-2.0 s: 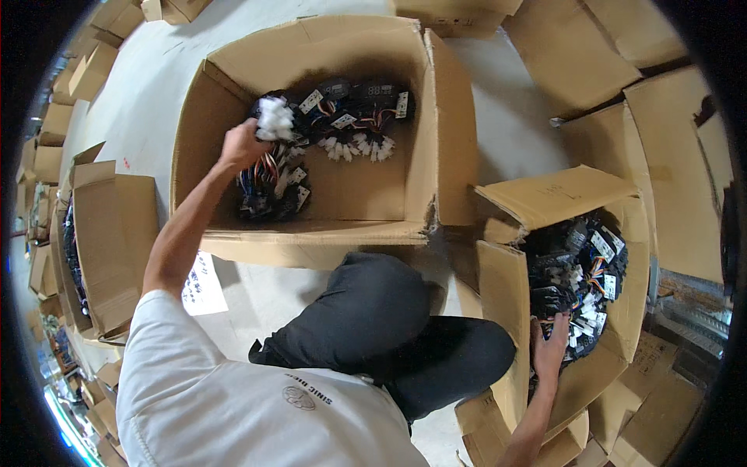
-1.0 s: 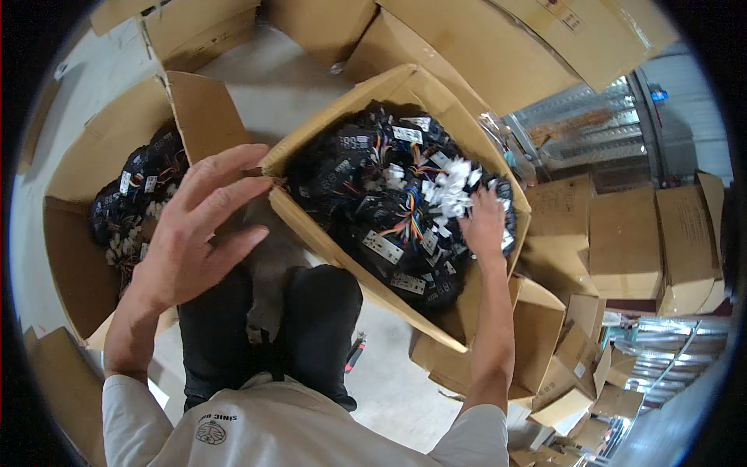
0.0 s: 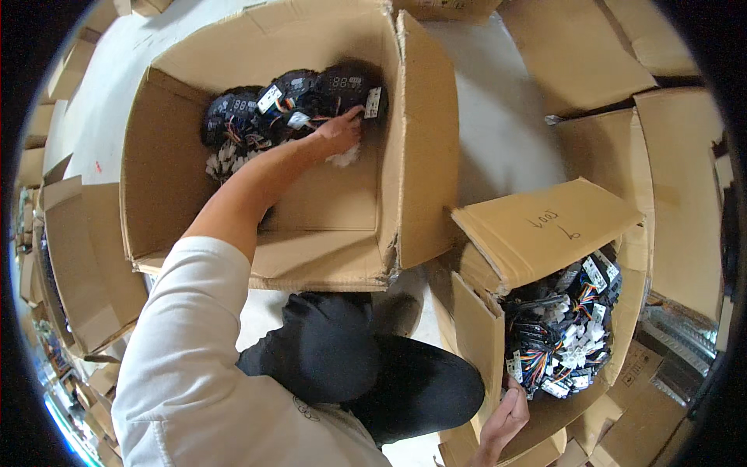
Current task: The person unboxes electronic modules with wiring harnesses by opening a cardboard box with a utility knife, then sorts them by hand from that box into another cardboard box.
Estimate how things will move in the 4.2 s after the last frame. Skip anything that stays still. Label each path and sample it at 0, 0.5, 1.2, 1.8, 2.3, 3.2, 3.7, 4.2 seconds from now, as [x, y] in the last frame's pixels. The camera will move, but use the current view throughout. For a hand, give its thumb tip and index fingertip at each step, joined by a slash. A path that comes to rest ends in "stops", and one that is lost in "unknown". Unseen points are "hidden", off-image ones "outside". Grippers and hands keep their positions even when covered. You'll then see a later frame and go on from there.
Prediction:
bundle of black modules with wires and white connectors: [349, 111] [294, 103] [528, 459] [628, 322] [614, 272] [602, 291] stops
bundle of black modules with wires and white connectors: [225, 220] [225, 220] [225, 220] [225, 220] [225, 220] [239, 197] [236, 136] [540, 407]
left hand: [340, 139]/[345, 133] [283, 73]/[284, 49] outside [496, 380]/[509, 372] [481, 387]/[500, 388] [266, 160]/[257, 153] [223, 128]/[226, 99] outside
right hand: [517, 388]/[511, 376] [512, 378]/[509, 369] [560, 447]/[580, 394] [645, 352]/[639, 333] [603, 262]/[611, 257] [549, 359]/[573, 344] [462, 398]/[506, 381] outside/[594, 434]

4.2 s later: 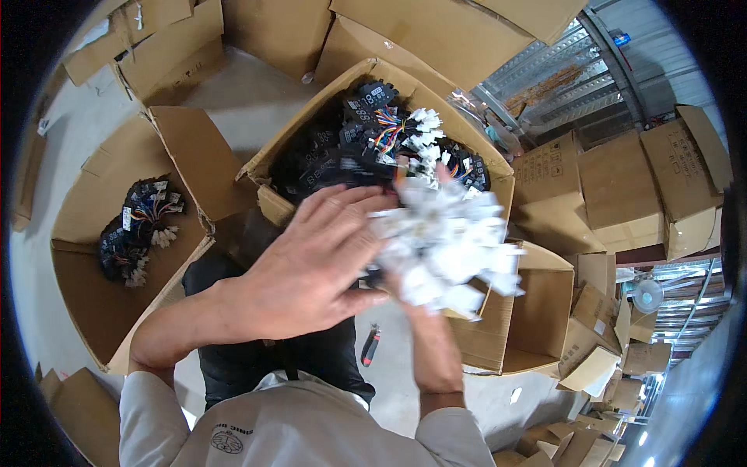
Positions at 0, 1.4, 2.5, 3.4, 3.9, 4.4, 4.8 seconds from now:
bundle of black modules with wires and white connectors: [403, 222] [443, 234] stops
bundle of black modules with wires and white connectors: [155, 208] [178, 209] [370, 190] [375, 202] [387, 196] [405, 205] [370, 200]
bundle of black modules with wires and white connectors: [123, 253] [123, 253] [123, 253] [123, 253] [123, 253] [136, 250] [145, 208]
left hand: [373, 287]/[396, 230] [163, 224]/[164, 225] [330, 300]/[329, 234] [203, 262]/[198, 231] [118, 235]/[114, 236] [139, 248]/[144, 245] [141, 214]/[146, 221]
right hand: [428, 225]/[443, 177] [378, 276]/[386, 248] [335, 222]/[339, 200] [375, 198]/[385, 186] [390, 183]/[398, 164] [407, 217]/[415, 191] [384, 199]/[383, 181]

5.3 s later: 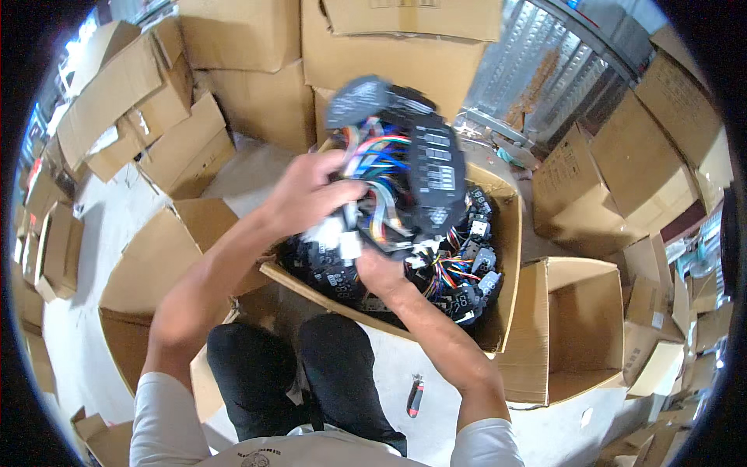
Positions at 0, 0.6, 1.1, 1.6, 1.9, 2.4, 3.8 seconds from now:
bundle of black modules with wires and white connectors: [385, 169] [430, 194] [433, 204] [422, 202] stops
large open cardboard box: [169, 292] [169, 292] [169, 292] [169, 292] [170, 313] [153, 274] [149, 278]
left hand: [359, 192]/[364, 175] [412, 212]/[406, 201] [411, 251]/[418, 223] [303, 279]/[288, 241] [230, 364]/[213, 352] [204, 265]/[198, 255] [278, 214]/[276, 215]
right hand: [354, 248]/[352, 232] [426, 205]/[441, 181] [424, 217]/[437, 194] [436, 205]/[445, 179] [440, 214]/[450, 186] [421, 293]/[429, 270] [501, 284]/[509, 285]

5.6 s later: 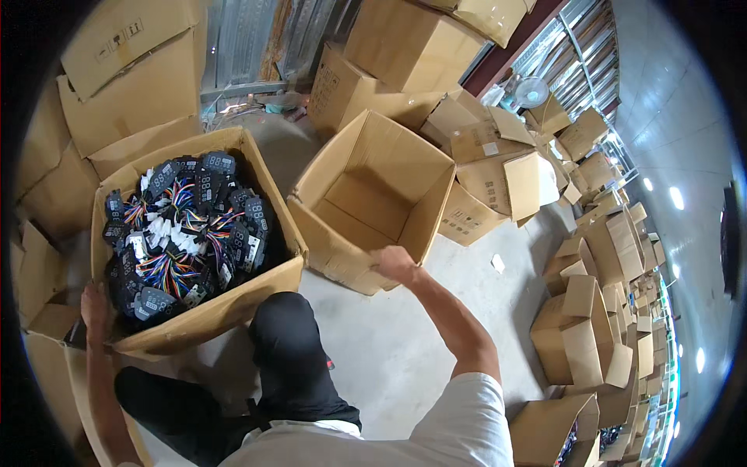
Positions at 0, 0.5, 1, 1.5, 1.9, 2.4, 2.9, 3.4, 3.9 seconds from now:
cardboard box with handwriting on its flap: [193, 243] [193, 243] [193, 243] [193, 243] [193, 243] [193, 243] [202, 235] [220, 249] [228, 259]
small empty cardboard box: [371, 201] [386, 220] [399, 225] [379, 186] [379, 160] stops
left hand: [99, 285]/[96, 291] [95, 286]/[91, 287] [104, 279]/[98, 278] [107, 274]/[103, 282] [107, 283]/[101, 288] [108, 292]/[104, 286] [121, 332]/[121, 339] [147, 432]/[144, 432] [141, 447]/[140, 441]
right hand: [369, 269]/[375, 257] [436, 286]/[443, 277] [325, 255]/[335, 251] [385, 221]/[391, 211] [213, 189]/[219, 157] [244, 201]/[252, 166] [300, 206]/[305, 195] [316, 214]/[327, 199] [317, 218]/[329, 201]

